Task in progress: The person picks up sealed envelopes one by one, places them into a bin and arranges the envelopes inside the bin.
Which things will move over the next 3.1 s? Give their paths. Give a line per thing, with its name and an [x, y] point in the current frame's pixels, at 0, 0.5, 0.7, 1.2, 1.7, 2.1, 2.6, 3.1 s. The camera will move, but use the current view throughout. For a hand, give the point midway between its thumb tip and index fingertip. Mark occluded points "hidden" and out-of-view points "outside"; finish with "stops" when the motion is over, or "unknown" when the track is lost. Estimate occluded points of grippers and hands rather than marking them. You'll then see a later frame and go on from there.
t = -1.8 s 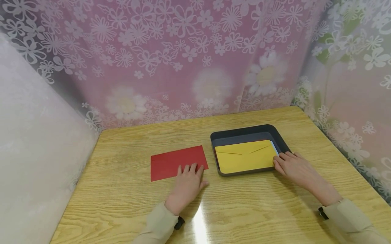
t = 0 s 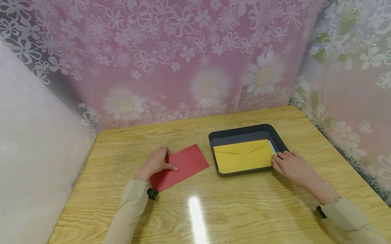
red envelope: [178, 167] [175, 161] [173, 158] [182, 146] [217, 139] [239, 138] [245, 147] [243, 145]
left hand: [178, 163] [178, 151] [176, 149] [187, 136] [220, 128] [239, 125] [245, 132] [243, 131]

